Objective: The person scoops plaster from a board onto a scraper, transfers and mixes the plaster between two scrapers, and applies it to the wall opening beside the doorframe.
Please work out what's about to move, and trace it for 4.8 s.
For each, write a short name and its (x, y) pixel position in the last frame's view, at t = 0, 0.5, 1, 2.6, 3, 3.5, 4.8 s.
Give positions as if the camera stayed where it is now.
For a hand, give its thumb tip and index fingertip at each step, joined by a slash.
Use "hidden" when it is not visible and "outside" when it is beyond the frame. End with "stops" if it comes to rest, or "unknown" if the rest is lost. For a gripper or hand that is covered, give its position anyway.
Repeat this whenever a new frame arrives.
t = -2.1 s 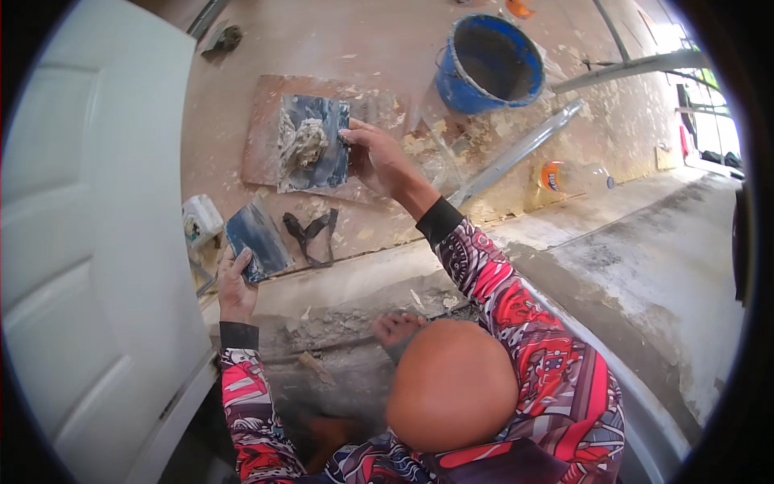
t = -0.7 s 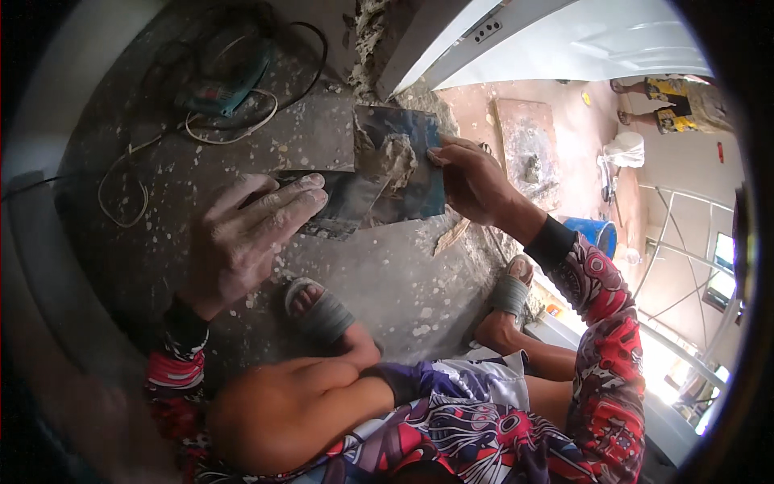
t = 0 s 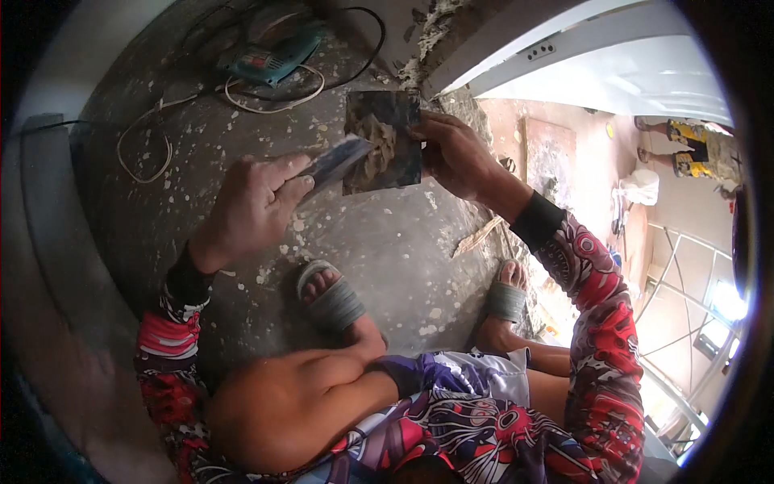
rectangular blue steel scraper: (331, 167) (328, 162) outside hidden hidden hidden hidden
rectangular dark steel scraper: (383, 142) (391, 122) (501, 166) (623, 235) (620, 235) (617, 238) (628, 215)
left hand: (304, 187)/(313, 165) (297, 161)/(307, 142) outside unknown
right hand: (416, 122)/(403, 125) (414, 113)/(397, 117) (538, 159)/(517, 154) (648, 244)/(636, 235) (648, 247)/(633, 234) (650, 256)/(627, 230) (659, 239)/(640, 210)

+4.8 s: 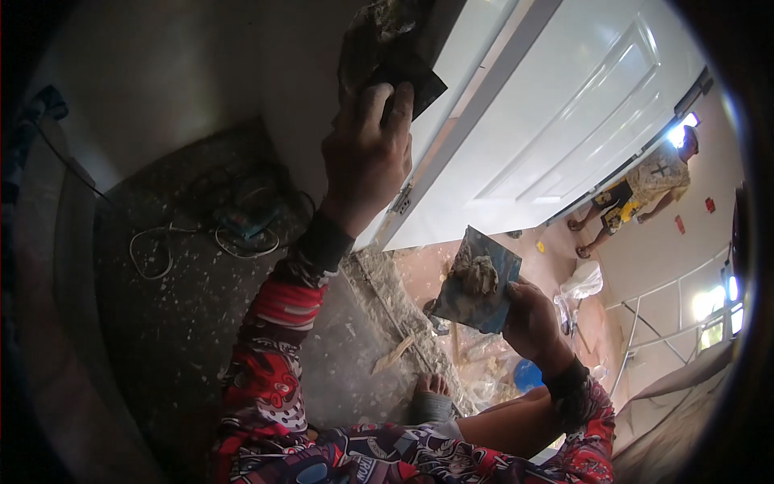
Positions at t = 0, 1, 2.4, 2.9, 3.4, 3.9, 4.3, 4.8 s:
rectangular blue steel scraper: (405, 85) (437, 265) (428, 299) (429, 237) (402, 17) (423, 22) (411, 45) (380, 73)
rectangular dark steel scraper: (476, 281) (478, 270) (474, 273) (486, 258) (492, 259) (494, 263) (495, 261) (484, 257)
left hand: (395, 129)/(409, 88) (418, 264)/(423, 255) (418, 281)/(423, 284) (404, 237)/(418, 229) (400, 80)/(382, 75) (428, 75)/(437, 42) (409, 92)/(421, 72) (359, 122)/(360, 111)
right hand: (514, 284)/(490, 273) (506, 271)/(490, 264) (491, 276)/(476, 278) (513, 262)/(501, 258) (520, 266)/(502, 257) (523, 269)/(506, 259) (525, 269)/(510, 260) (516, 261)/(497, 252)

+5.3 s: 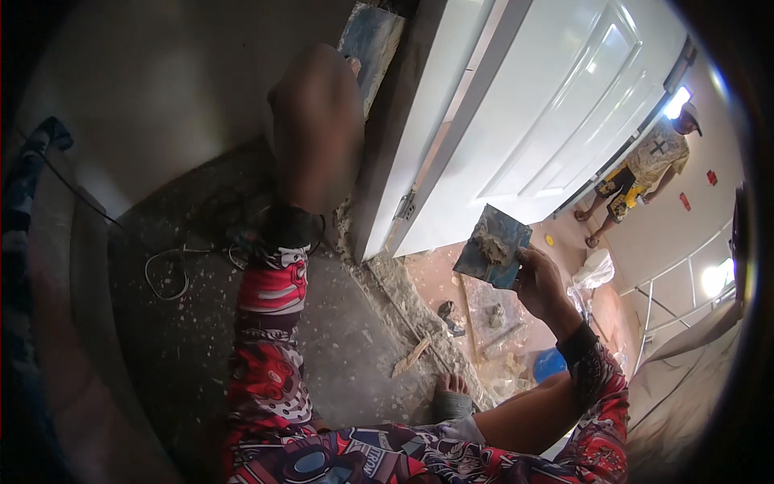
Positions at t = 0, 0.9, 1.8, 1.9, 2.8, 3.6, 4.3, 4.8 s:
rectangular blue steel scraper: (370, 51) (374, 32) (349, 167) (381, 199) (414, 262) (442, 287) (346, 75) (380, 43)
rectangular dark steel scraper: (492, 247) (493, 247) (479, 248) (479, 243) (473, 268) (480, 263) (471, 268) (481, 273)
left hand: (355, 61)/(342, 61) (363, 32)/(353, 21) (321, 176)/(316, 175) (361, 203)/(354, 208) (402, 248)/(403, 255) (432, 276)/(439, 273) (336, 101)/(325, 94) (390, 84)/(398, 54)
right hand: (522, 250)/(503, 242) (522, 249)/(503, 243) (510, 252)/(493, 244) (509, 247)/(496, 243) (500, 253)/(488, 258) (496, 256)/(481, 264) (501, 257)/(479, 260) (510, 262)/(491, 262)

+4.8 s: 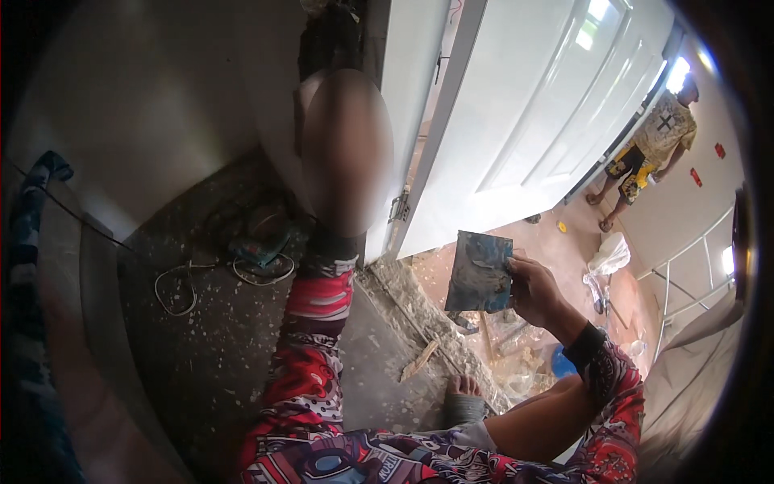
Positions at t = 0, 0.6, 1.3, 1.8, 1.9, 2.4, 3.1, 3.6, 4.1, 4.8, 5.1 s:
rectangular blue steel scraper: (329, 51) (361, 49) (337, 56) (313, 83) (315, 85) (322, 93) (318, 96) (324, 92) (335, 75) (349, 147) (368, 206)
rectangular dark steel scraper: (480, 272) (488, 267) (479, 264) (483, 263) (483, 263) (482, 263) (486, 263) (486, 263) (488, 262) (480, 259) (450, 252)
left hand: (349, 90)/(348, 59) (376, 99)/(383, 67) (360, 115)/(353, 119) (294, 86)/(296, 86) (295, 83)/(298, 93) (306, 91)/(299, 110) (301, 100)/(296, 108) (322, 131)/(318, 133) (364, 104)/(358, 111) (344, 194)/(338, 177) (350, 225)/(355, 228)
right hand: (510, 259)/(490, 260) (519, 256)/(500, 257) (509, 255)/(488, 252) (515, 252)/(494, 250) (514, 255)/(494, 251) (513, 251)/(494, 249) (516, 255)/(496, 251) (517, 254)/(498, 252) (518, 253)/(500, 250) (510, 255)/(492, 249) (482, 252)/(465, 244)

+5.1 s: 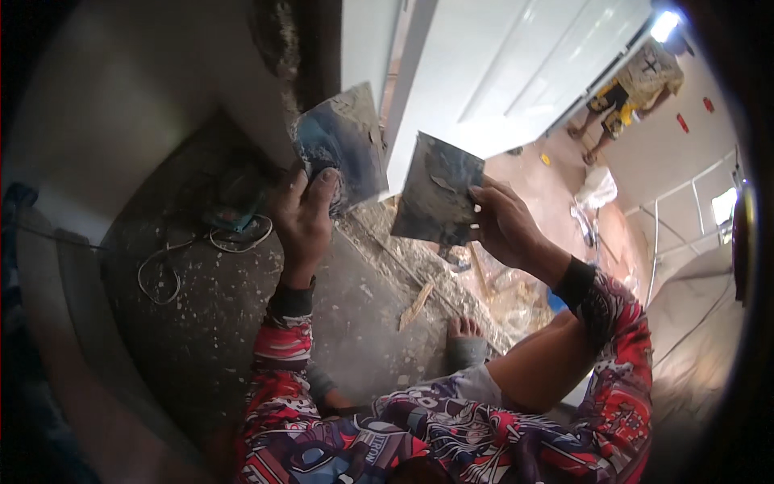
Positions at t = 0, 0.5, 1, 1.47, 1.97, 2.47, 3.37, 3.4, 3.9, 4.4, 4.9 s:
rectangular blue steel scraper: (342, 148) (419, 190) (420, 178) (452, 192) (470, 182) (446, 187) (448, 206) (453, 209) (479, 208) (468, 184) (465, 161)
rectangular dark steel scraper: (439, 190) (460, 183) (510, 168) (502, 182) (494, 222) (500, 206) (537, 169) (536, 168) (506, 174) (505, 196) (508, 188)
left hand: (325, 172)/(330, 174) (407, 223)/(408, 209) (399, 205)/(403, 196) (435, 174)/(451, 181) (462, 179)/(483, 181) (453, 194)/(470, 196) (442, 220)/(443, 211) (446, 222)/(447, 214) (478, 221)/(480, 213) (454, 196)/(460, 188) (452, 188)/(451, 180)
right hand: (475, 188)/(455, 180) (493, 186)/(477, 178) (541, 174)/(529, 166) (526, 190)/(510, 175) (523, 221)/(507, 205) (530, 207)/(515, 194) (561, 179)/(550, 167) (560, 179)/(549, 167) (523, 199)/(514, 196) (527, 227)/(516, 205) (538, 199)/(527, 193)

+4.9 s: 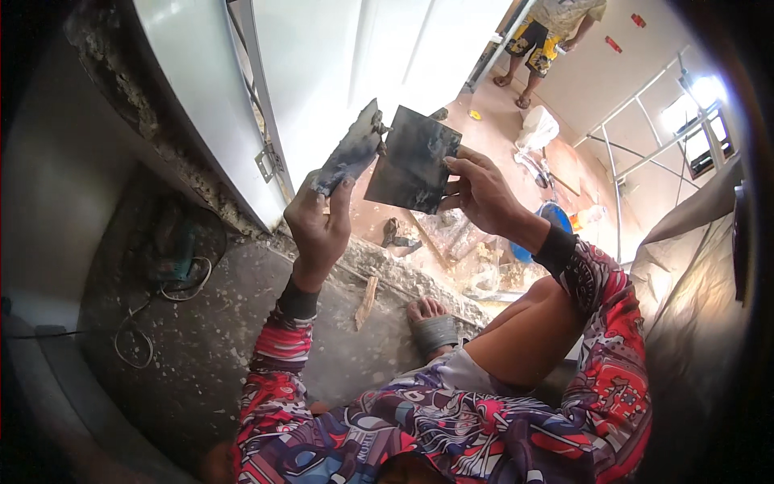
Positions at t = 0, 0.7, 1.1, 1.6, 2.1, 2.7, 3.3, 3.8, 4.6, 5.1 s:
rectangular blue steel scraper: (351, 148) (323, 204) (318, 163) (78, 66) (148, 8) (191, 90) (225, 156) (252, 203) (252, 193) (300, 189)
rectangular dark steel scraper: (412, 160) (428, 143) (407, 143) (396, 150) (405, 144) (394, 143) (396, 144) (392, 146) (359, 173) (385, 162)
left hand: (344, 181)/(341, 173) (341, 209)/(340, 192) (310, 197)/(308, 190) (72, 85)/(70, 69) (107, 75)/(113, 50) (151, 147)/(151, 98) (188, 194)/(195, 153) (225, 228)/(232, 199) (259, 221)/(267, 246) (314, 229)/(313, 241)
right hand: (450, 161)/(437, 158) (467, 145)/(451, 138) (445, 136)/(429, 132) (432, 141)/(415, 137) (443, 135)/(426, 130) (434, 135)/(418, 133) (433, 135)/(416, 131) (431, 135)/(415, 131) (391, 163)/(375, 160) (416, 157)/(407, 155)

